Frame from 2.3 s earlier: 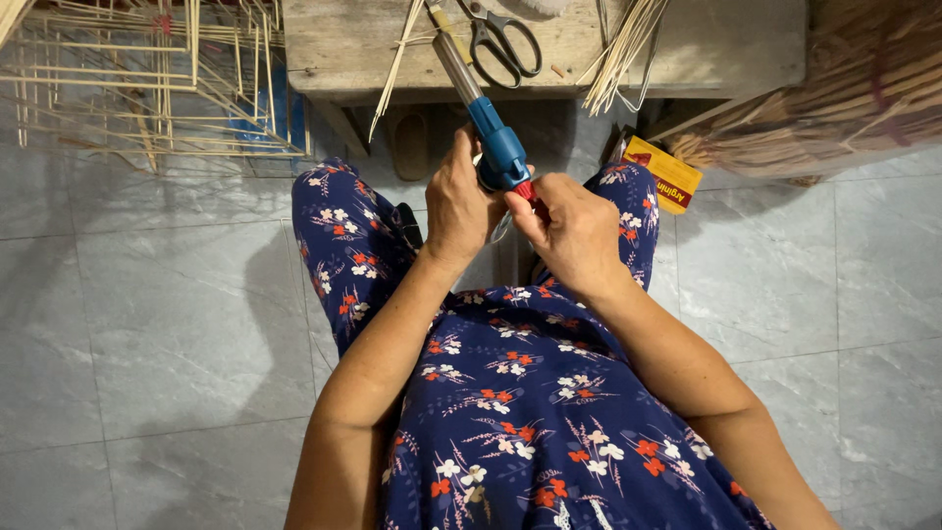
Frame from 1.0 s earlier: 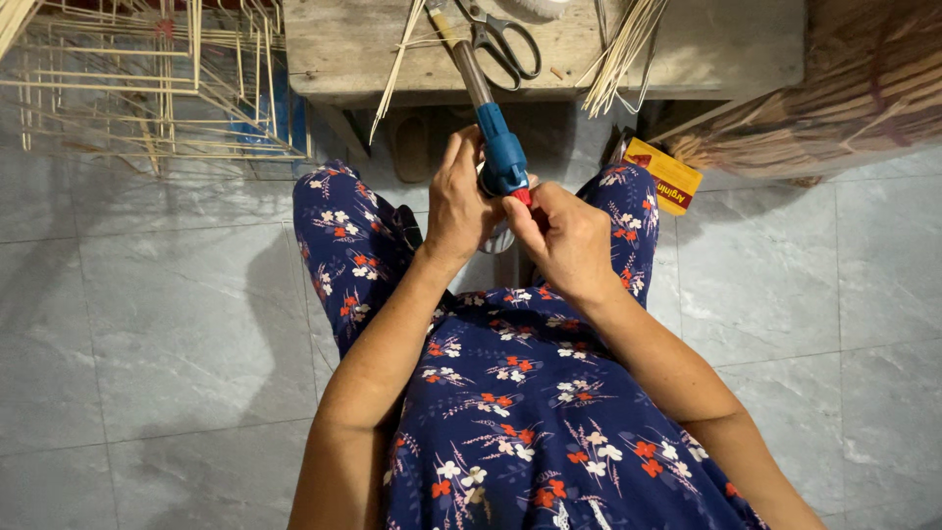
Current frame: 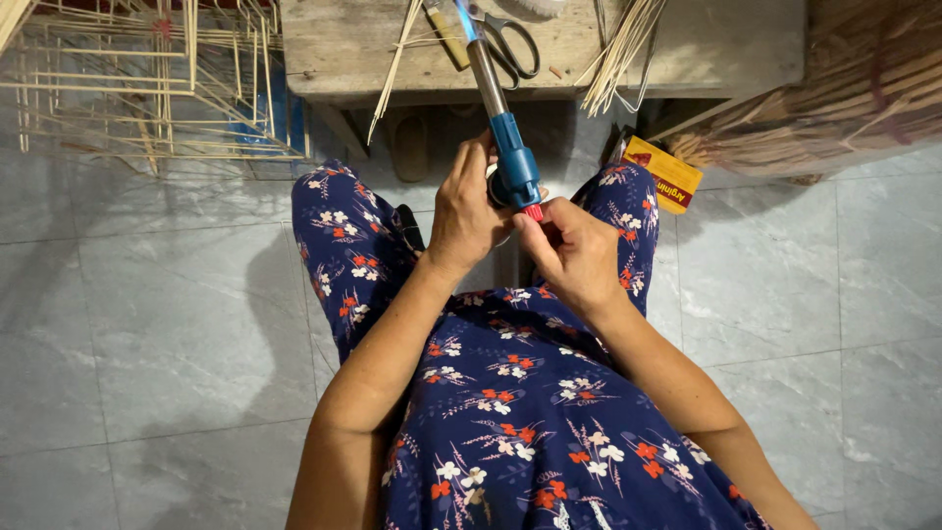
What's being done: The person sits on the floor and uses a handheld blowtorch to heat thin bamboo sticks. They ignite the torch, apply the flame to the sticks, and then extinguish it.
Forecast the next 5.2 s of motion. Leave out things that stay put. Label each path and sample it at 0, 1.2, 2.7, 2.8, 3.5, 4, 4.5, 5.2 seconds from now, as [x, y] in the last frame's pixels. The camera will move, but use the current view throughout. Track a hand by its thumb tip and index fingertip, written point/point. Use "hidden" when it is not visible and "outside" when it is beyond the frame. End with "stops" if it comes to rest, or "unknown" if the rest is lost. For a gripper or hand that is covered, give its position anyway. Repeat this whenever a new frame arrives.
blue blowtorch with green gas canister: [515, 168] [512, 168] [515, 169] [515, 169] [515, 169] [536, 186] [535, 177] [552, 174]
small tied bundle of bamboo sticks: [396, 59] [396, 59] [396, 59] [396, 59] [396, 59] [396, 59] [396, 59] outside
left hand: [545, 191]/[498, 131] [543, 189]/[492, 130] [549, 193]/[495, 129] [549, 192]/[494, 129] [548, 190]/[493, 128] [559, 206]/[521, 134] [560, 229]/[521, 122] [406, 53]/[390, 45]
right hand: [521, 217]/[534, 224] [521, 215]/[531, 224] [524, 211]/[535, 230] [524, 211]/[534, 229] [521, 220]/[536, 227] [522, 245]/[549, 154] [516, 226]/[537, 146] [536, 208]/[541, 155]

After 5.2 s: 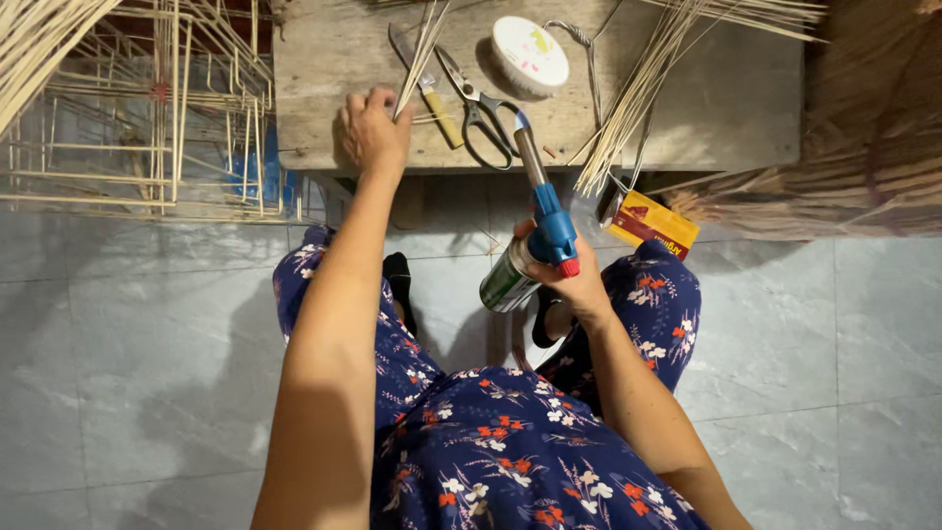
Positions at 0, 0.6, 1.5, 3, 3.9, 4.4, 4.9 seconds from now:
blue blowtorch with green gas canister: [545, 238] [573, 263] [582, 320] [580, 313] [582, 312] [589, 302] [596, 300]
small tied bundle of bamboo sticks: [421, 56] [410, 125] [437, 216] [437, 217] [450, 220] [459, 221] [452, 215]
left hand: [406, 113]/[391, 105] [391, 203]/[388, 195] [403, 276]/[396, 271] [404, 273]/[404, 266] [412, 274]/[411, 269] [423, 275]/[419, 268] [414, 269]/[415, 261]
right hand: [528, 271]/[534, 219] [556, 303]/[558, 224] [580, 370]/[555, 291] [584, 360]/[557, 281] [585, 362]/[554, 277] [583, 349]/[559, 260] [593, 348]/[566, 266]

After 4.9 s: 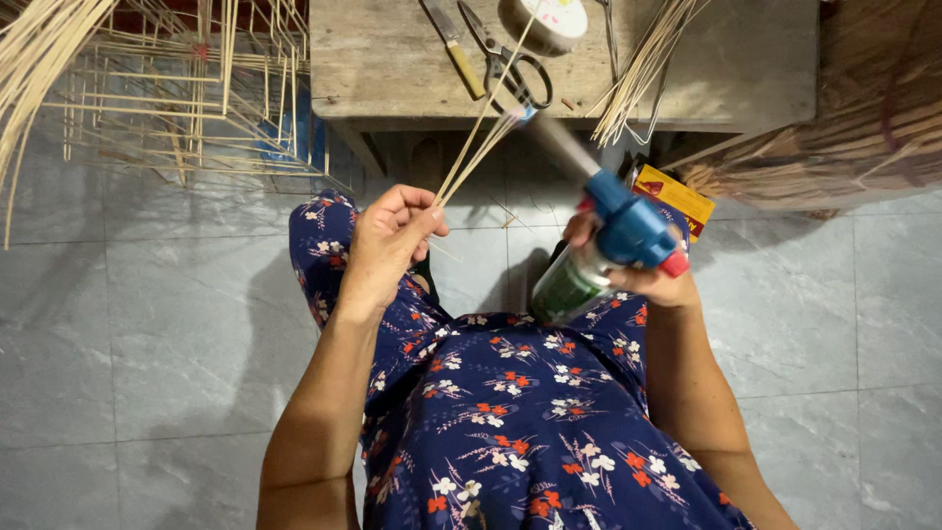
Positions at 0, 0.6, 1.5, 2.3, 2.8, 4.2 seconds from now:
blue blowtorch with green gas canister: [615, 236] [600, 243] [623, 239] [584, 255] [566, 229] [593, 180]
small tied bundle of bamboo sticks: [478, 144] [481, 127] [448, 141] [355, 175] [351, 169] [398, 30]
left hand: [439, 211]/[440, 205] [446, 201]/[441, 191] [438, 186]/[437, 158] [405, 158]/[396, 154] [397, 142]/[389, 138] [386, 79]/[385, 65]
right hand: [611, 282]/[586, 205] [598, 286]/[572, 211] [616, 275]/[601, 193] [576, 293]/[564, 222] [561, 270]/[545, 207] [575, 206]/[575, 142]

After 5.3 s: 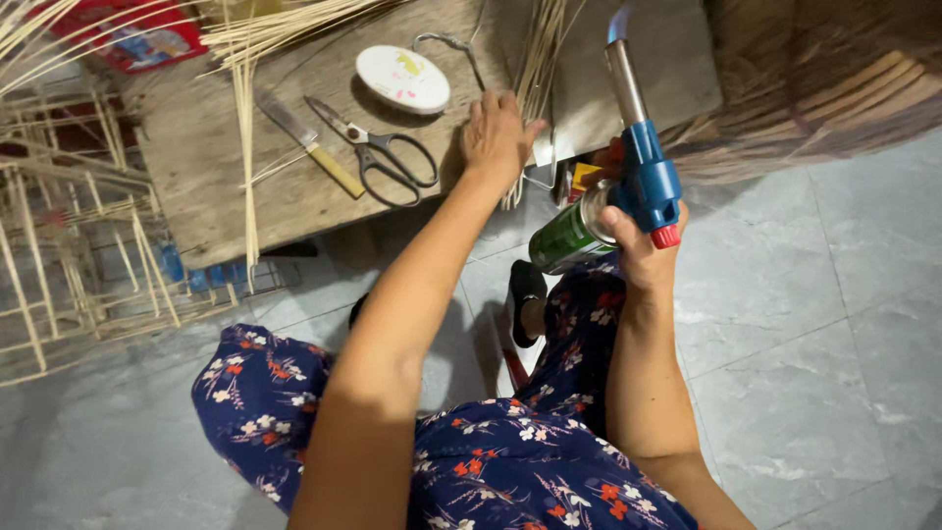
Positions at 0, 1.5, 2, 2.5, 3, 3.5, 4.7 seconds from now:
blue blowtorch with green gas canister: [630, 194] [484, 238] [446, 317] [438, 306] [449, 305] [457, 304] [465, 351]
larger bunch of thin bamboo sticks: [539, 62] [214, 279] [217, 299] [258, 309] [273, 307] [281, 306] [308, 291]
left hand: [540, 128]/[511, 102] [277, 353]/[283, 341] [275, 385]/[287, 368] [282, 401]/[292, 375] [286, 402]/[294, 378] stops
right hand: [603, 212]/[625, 144] [470, 271]/[455, 198] [444, 362]/[406, 290] [437, 349]/[403, 272] [452, 355]/[416, 279] [456, 353]/[422, 281] [469, 394]/[428, 326]

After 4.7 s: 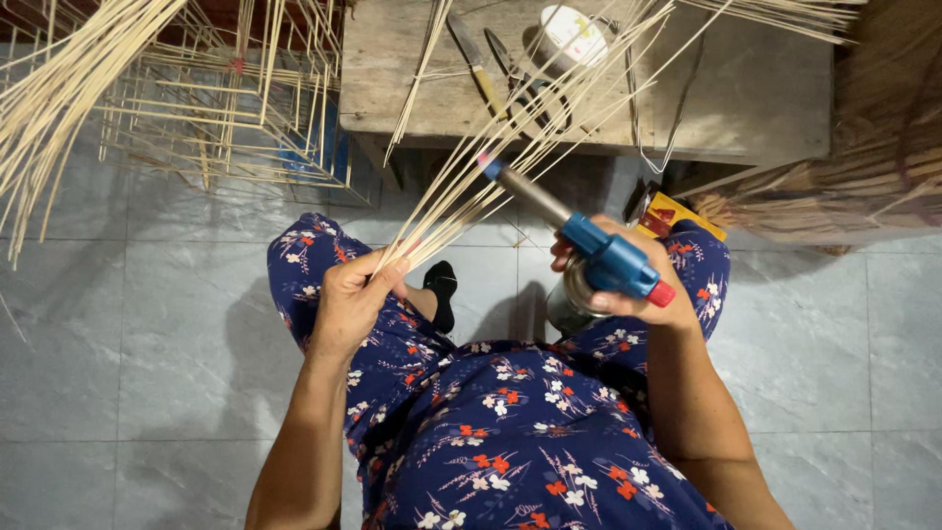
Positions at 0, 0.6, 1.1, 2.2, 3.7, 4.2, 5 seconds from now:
blue blowtorch with green gas canister: [603, 265] [643, 227] [628, 246] [601, 247] [667, 198] [667, 203] [644, 212]
larger bunch of thin bamboo sticks: [508, 147] [519, 151] [519, 148] [500, 123] [495, 146] [491, 145] [485, 146]
left hand: [403, 263]/[412, 247] [405, 270]/[417, 255] [405, 268]/[415, 256] [411, 230]/[421, 215] [388, 254]/[400, 242] [385, 253]/[395, 241] [385, 249]/[394, 235]
right hand: [595, 302]/[572, 235] [628, 259]/[613, 181] [615, 283]/[595, 204] [590, 282]/[573, 220] [648, 218]/[644, 149] [649, 227]/[644, 157] [628, 237]/[618, 167]

